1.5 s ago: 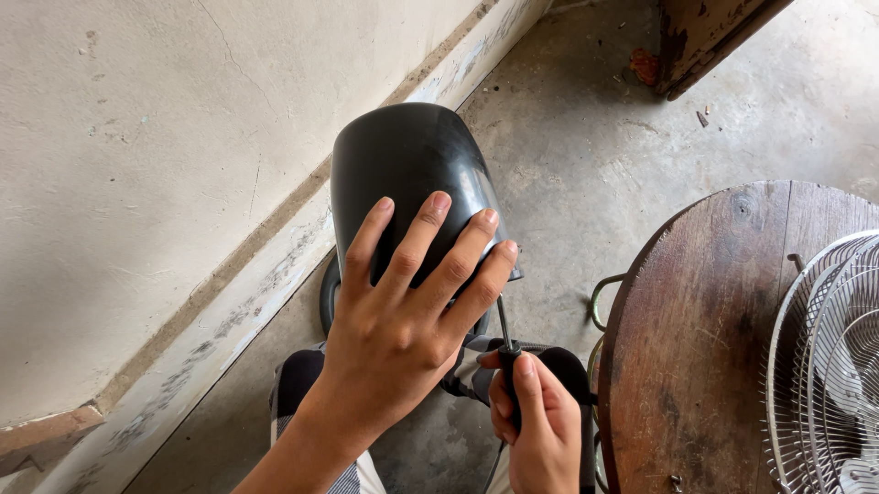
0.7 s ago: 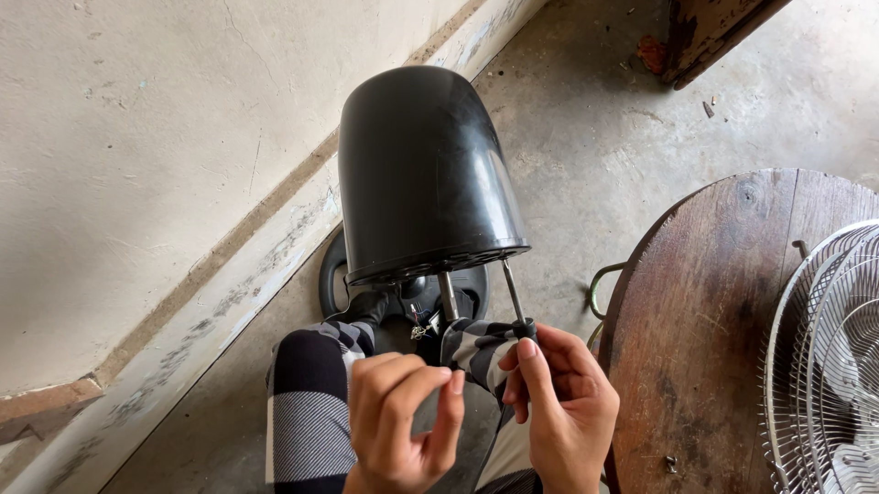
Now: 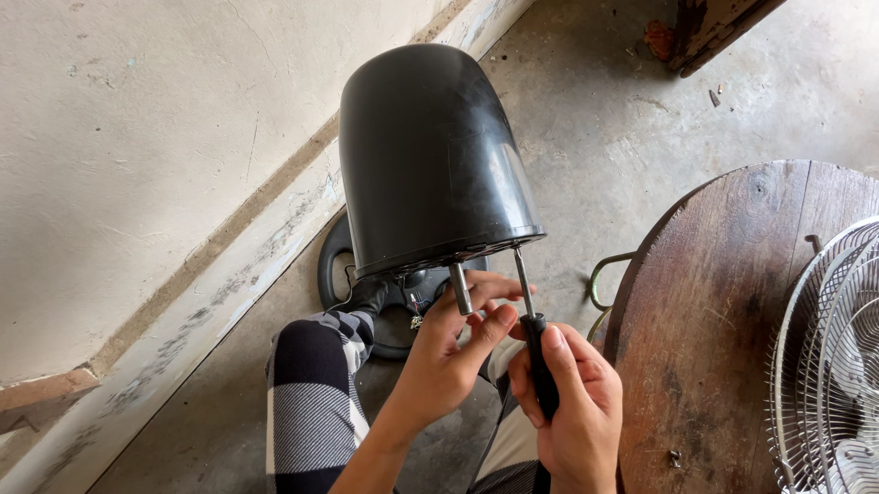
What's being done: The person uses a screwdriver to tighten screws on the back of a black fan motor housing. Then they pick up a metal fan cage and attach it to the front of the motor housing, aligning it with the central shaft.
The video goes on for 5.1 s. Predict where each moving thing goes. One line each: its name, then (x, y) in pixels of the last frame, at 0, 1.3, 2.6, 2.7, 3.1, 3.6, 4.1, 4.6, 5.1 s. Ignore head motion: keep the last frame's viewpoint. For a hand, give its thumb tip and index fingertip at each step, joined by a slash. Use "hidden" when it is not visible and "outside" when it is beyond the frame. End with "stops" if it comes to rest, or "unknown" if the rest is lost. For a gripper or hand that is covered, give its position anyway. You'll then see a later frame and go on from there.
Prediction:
black-handled screwdriver: (533, 327) (540, 323) (534, 321) (533, 321) (531, 324) (534, 326) (529, 328) (535, 332) (573, 277)
left hand: (509, 312)/(525, 293) (473, 285)/(489, 331) (475, 293)/(483, 335) (475, 293)/(484, 336) (477, 294)/(485, 334) (471, 295)/(484, 329) (473, 298)/(488, 329) (469, 314)/(452, 355) (472, 273)/(397, 227)
right hand: (558, 334)/(522, 328) (549, 351)/(552, 329) (562, 335)/(527, 350) (559, 335)/(528, 353) (553, 332)/(517, 345) (536, 346)/(536, 332) (547, 340)/(514, 336) (533, 342)/(520, 323) (545, 272)/(553, 263)

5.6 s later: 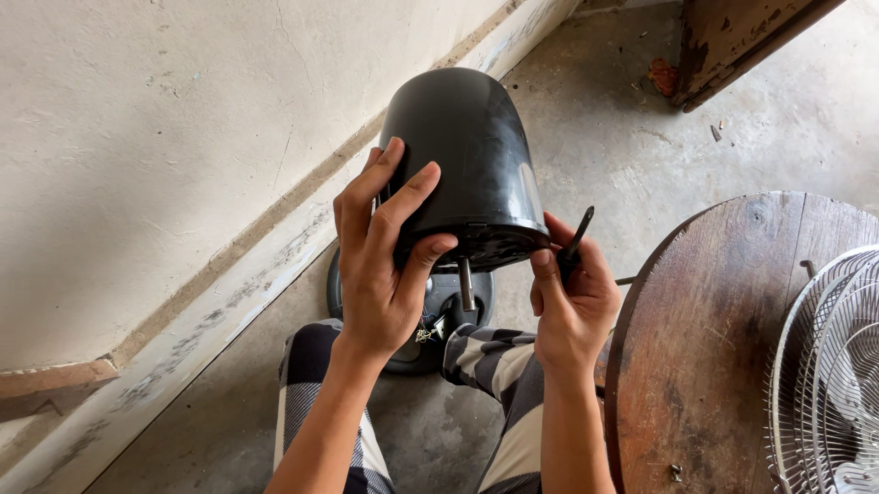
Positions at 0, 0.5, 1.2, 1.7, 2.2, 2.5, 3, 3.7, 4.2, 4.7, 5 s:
black-handled screwdriver: (569, 255) (567, 253) (532, 330) (536, 325) (535, 326) (534, 325) (531, 322) (537, 322) (542, 321) (540, 322) (535, 327)
right hand: (540, 250)/(548, 220) (539, 244)/(545, 220) (524, 342)/(543, 306) (526, 334)/(544, 303) (523, 334)/(542, 305) (524, 331)/(543, 304) (528, 331)/(541, 299) (558, 325)/(533, 298) (567, 320)/(535, 301) (538, 331)/(542, 311) (554, 326)/(523, 315)

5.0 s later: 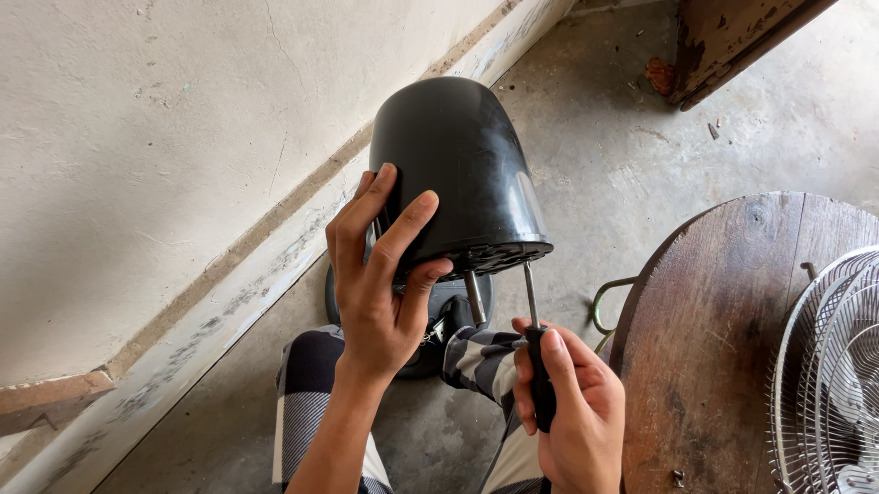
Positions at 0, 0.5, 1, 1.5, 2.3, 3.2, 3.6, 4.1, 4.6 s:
right hand: (555, 335)/(523, 324) (536, 342)/(538, 327) (555, 333)/(516, 329) (562, 332)/(514, 344) (563, 321)/(541, 345) (550, 331)/(511, 332) (559, 328)/(515, 324) (546, 339)/(527, 331) (558, 335)/(513, 337)

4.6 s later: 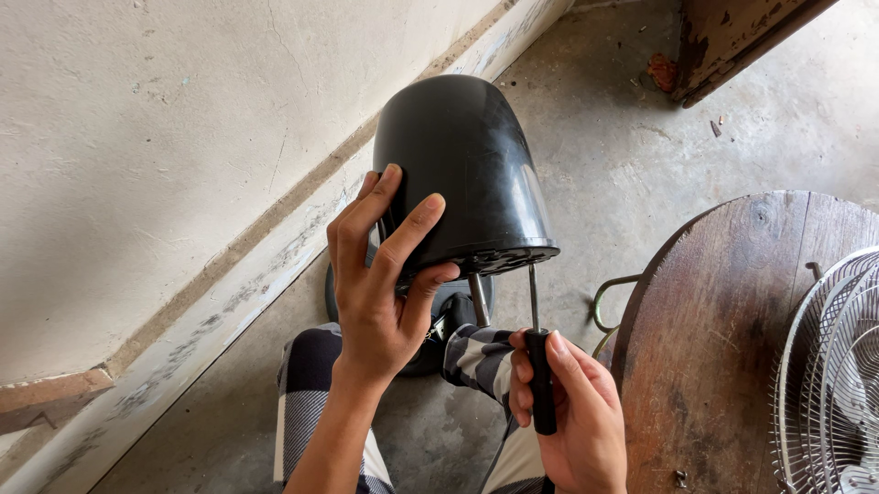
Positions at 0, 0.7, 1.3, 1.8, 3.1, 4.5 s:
black-handled screwdriver: (537, 340) (541, 339) (593, 302) (582, 248) (580, 238) (572, 274)
left hand: (459, 265)/(436, 205) (465, 270)/(435, 208) (499, 285)/(449, 218) (513, 275)/(457, 205) (520, 261)/(485, 207) (502, 261)/(461, 208)
right hand: (561, 336)/(515, 338) (566, 331)/(519, 344) (573, 297)/(567, 270) (571, 245)/(566, 231) (557, 230)/(562, 207) (568, 275)/(572, 244)

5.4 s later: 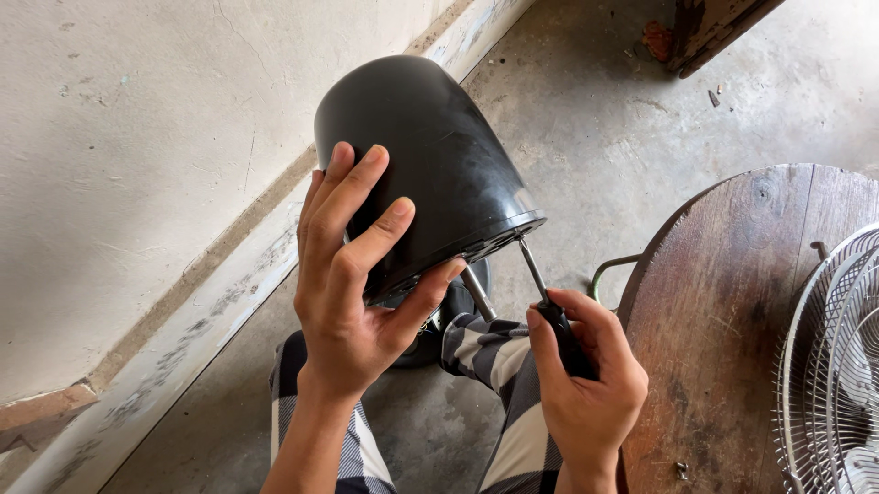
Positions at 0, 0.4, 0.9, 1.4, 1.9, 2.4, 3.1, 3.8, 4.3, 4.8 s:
black-handled screwdriver: (551, 310) (552, 311) (552, 313) (558, 309) (552, 307) (551, 309) (567, 295) (564, 298) (563, 292) (562, 285)
black fan motor housing: (422, 172) (421, 175) (413, 177) (410, 175) (410, 176) (406, 177) (412, 187) stops
left hand: (463, 268)/(410, 215) (464, 270)/(413, 219) (468, 273)/(414, 222) (467, 272)/(413, 220) (466, 271)/(416, 219) (469, 272)/(419, 217) (480, 268)/(426, 213) stops
right hand: (536, 314)/(559, 289) (541, 315)/(555, 289) (562, 307)/(560, 281) (549, 317)/(574, 298) (558, 308)/(553, 299) (577, 297)/(536, 302) (567, 297)/(574, 284) (555, 296)/(573, 277) (571, 283)/(562, 282) (554, 288)/(568, 265)

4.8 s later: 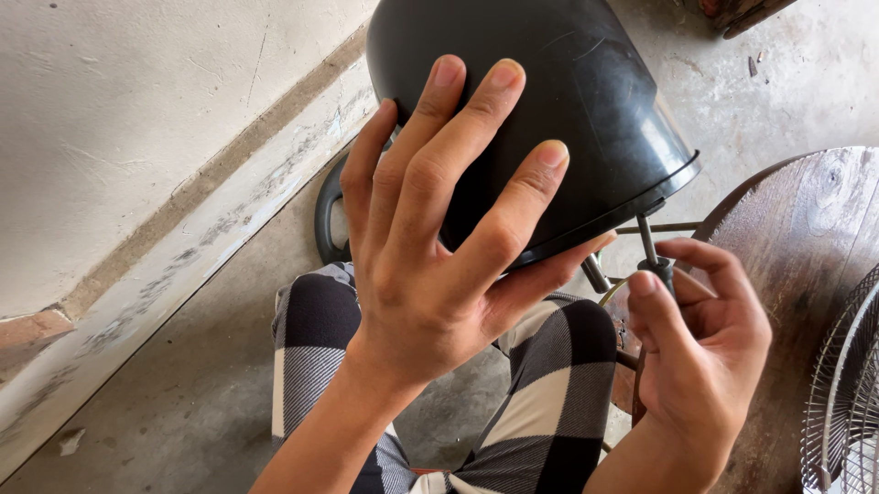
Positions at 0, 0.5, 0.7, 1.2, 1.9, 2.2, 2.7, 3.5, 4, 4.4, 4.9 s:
black-handled screwdriver: (655, 272) (660, 270) (657, 274) (653, 283) (627, 314) (629, 305) (623, 301) (622, 305) (623, 306) (610, 309) (610, 309)
black fan motor housing: (525, 113) (528, 111) (525, 114) (526, 115) (561, 103) (550, 90) (566, 89) (553, 88) (553, 84) (548, 92) (549, 95)
left hand: (602, 244)/(556, 160) (604, 248)/(558, 164) (602, 249)/(558, 164) (597, 253)/(553, 167) (596, 252)/(675, 137) (705, 217)/(697, 157) (694, 216)/(681, 169) (687, 213)/(676, 171) (690, 210)/(676, 167) (681, 216)/(670, 176) (684, 220)/(669, 180)
right hand: (647, 274)/(664, 247) (669, 263)/(661, 257) (682, 262)/(650, 261) (694, 269)/(633, 285) (621, 323)/(642, 307) (624, 318)/(644, 292) (638, 312)/(625, 293) (653, 297)/(615, 301) (645, 296)/(618, 300) (604, 320)/(611, 288) (607, 317)/(612, 284)

